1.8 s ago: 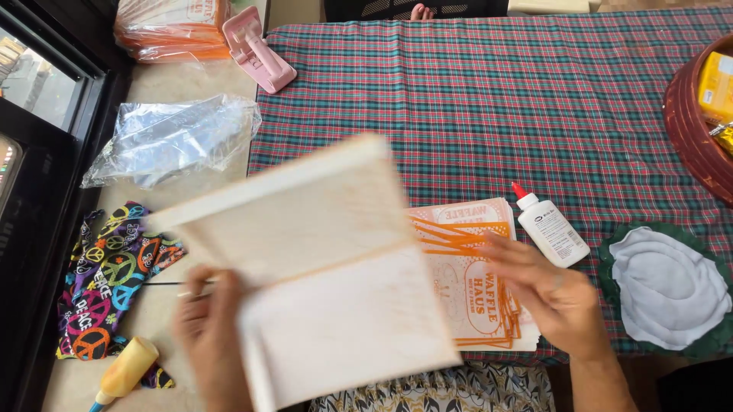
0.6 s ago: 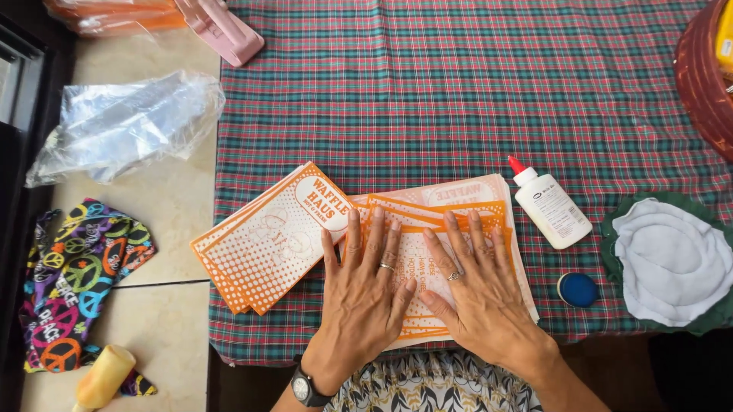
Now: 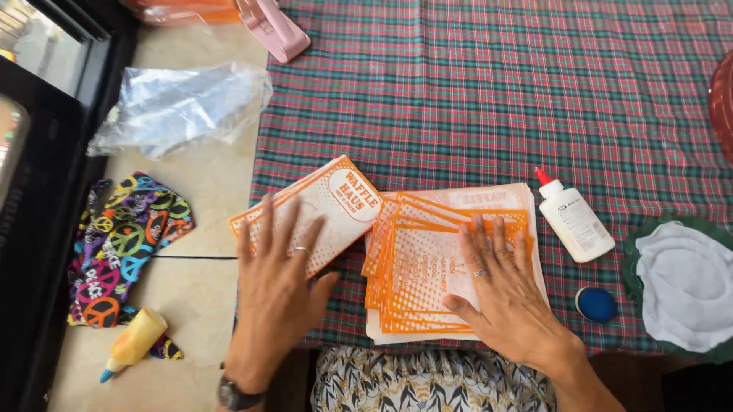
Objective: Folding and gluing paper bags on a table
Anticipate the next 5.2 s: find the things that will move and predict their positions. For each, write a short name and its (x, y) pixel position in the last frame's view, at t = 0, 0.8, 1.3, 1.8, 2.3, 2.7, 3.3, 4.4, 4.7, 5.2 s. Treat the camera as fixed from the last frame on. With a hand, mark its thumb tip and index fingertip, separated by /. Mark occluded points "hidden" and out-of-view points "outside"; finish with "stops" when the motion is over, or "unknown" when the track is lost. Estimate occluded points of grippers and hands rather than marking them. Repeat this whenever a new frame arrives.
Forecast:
bunch of folded Waffle Haus paper bags: (312, 220) (461, 290) (475, 303) (448, 286) (459, 296) (224, 242) (460, 301) (461, 297) (332, 295) (412, 300)
left hand: (337, 273)/(326, 220) (369, 331)/(380, 271) (410, 348)/(420, 294) (376, 276)/(389, 284) (371, 276)/(378, 278) (165, 261)/(174, 266) (371, 280)/(378, 252) (368, 273)/(378, 252) (263, 258)/(264, 264) (322, 270)/(321, 285)
right hand: (444, 297)/(461, 227) (531, 262)/(535, 240) (521, 253)/(515, 232) (549, 267)/(537, 235) (535, 271)/(546, 242) (546, 274)/(532, 273) (532, 279)/(551, 250) (531, 279)/(545, 258) (546, 270)/(552, 256) (523, 283)/(522, 252)

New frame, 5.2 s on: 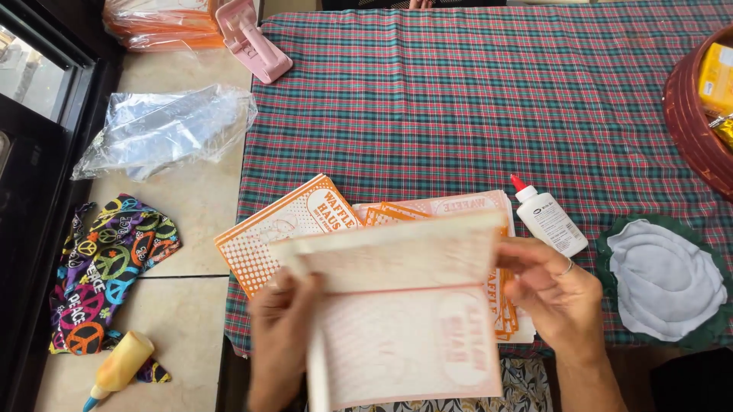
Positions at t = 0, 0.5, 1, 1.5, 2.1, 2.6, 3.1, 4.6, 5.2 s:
bunch of folded Waffle Haus paper bags: (399, 303) (335, 307) (378, 302) (397, 310) (362, 313) (196, 258) (242, 268) (261, 297) (430, 311)
orange and white paper bag sheet: hidden hidden hidden (454, 307) (471, 307) (444, 272) (472, 275) hidden hidden
left hand: (310, 278)/(309, 292) (277, 274)/(288, 279) (286, 280)/(288, 289) (315, 279)/(322, 283) (286, 273)/(297, 268) (110, 282)/(111, 266) (156, 279)/(156, 270) (189, 273)/(200, 278) (347, 283)/(359, 267)
right hand: (501, 280)/(499, 250) (522, 274)/(527, 259) (512, 280)/(505, 253) (519, 271)/(525, 261) (518, 281)/(537, 254) (508, 260)/(480, 254) (380, 295)/(395, 227) (527, 265)/(524, 253) (502, 285)/(517, 263)

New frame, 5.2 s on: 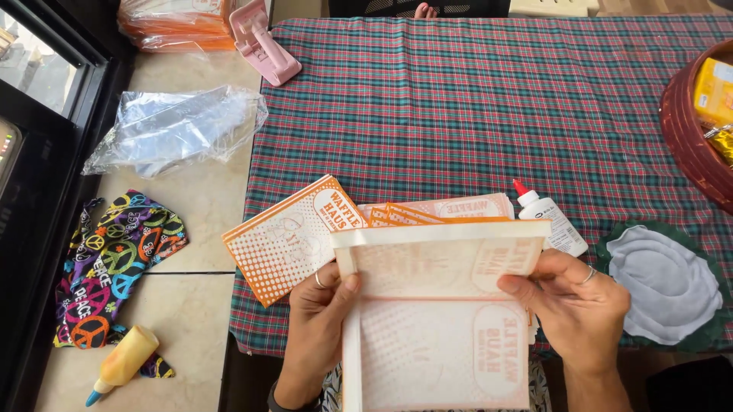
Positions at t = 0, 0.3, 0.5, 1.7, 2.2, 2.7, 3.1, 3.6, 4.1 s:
bunch of folded Waffle Haus paper bags: (438, 307) (346, 314) (230, 277) (435, 276) (435, 268) (435, 268) (435, 268) hidden hidden
bunch of folded Waffle Haus paper bags: (294, 238) (294, 238) (294, 238) (294, 238) (294, 238) (294, 238) (274, 214) (437, 309) (450, 320)
orange and white paper bag sheet: hidden (477, 309) (462, 287) hidden hidden hidden hidden hidden hidden
left hand: (354, 279)/(366, 264) (296, 270)/(300, 283) (159, 269)/(161, 275) (409, 278)/(397, 224) (414, 289)/(397, 235) (336, 287)/(315, 236) (214, 266)/(214, 251) (334, 309)/(359, 267) (368, 316)/(396, 296)
right hand: (506, 285)/(521, 263) (537, 275)/(540, 254) (522, 279)/(507, 271) (451, 279)/(438, 233) (429, 301)/(425, 247) (434, 305)/(439, 238) (459, 299)/(451, 233) (503, 255)/(507, 226) (516, 256)/(500, 233)

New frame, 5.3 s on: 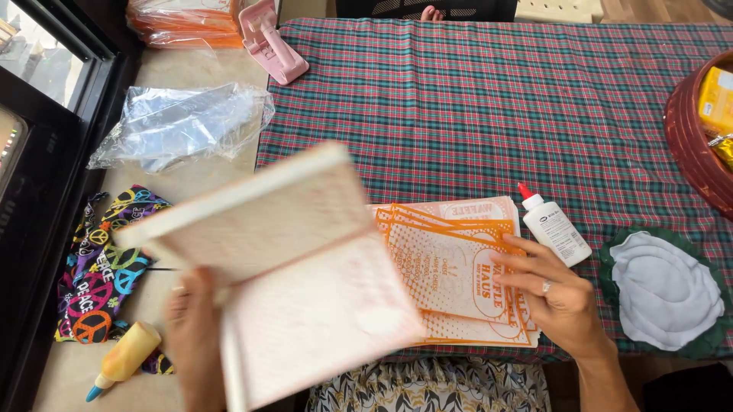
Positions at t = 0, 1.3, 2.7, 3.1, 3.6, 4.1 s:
bunch of folded Waffle Haus paper bags: (286, 275) (433, 309) (435, 312) (414, 309) (269, 275) (439, 311)
left hand: (208, 272)/(221, 271) (351, 285)/(357, 265) (351, 284)/(359, 268) (329, 281)/(335, 272) (193, 279)/(195, 280) (351, 283)/(359, 269)
right hand: (514, 278)/(496, 277) (505, 294)/(521, 272) (517, 291)/(528, 261) (512, 282)/(528, 264) (510, 280)/(491, 278) (518, 292)/(533, 259)

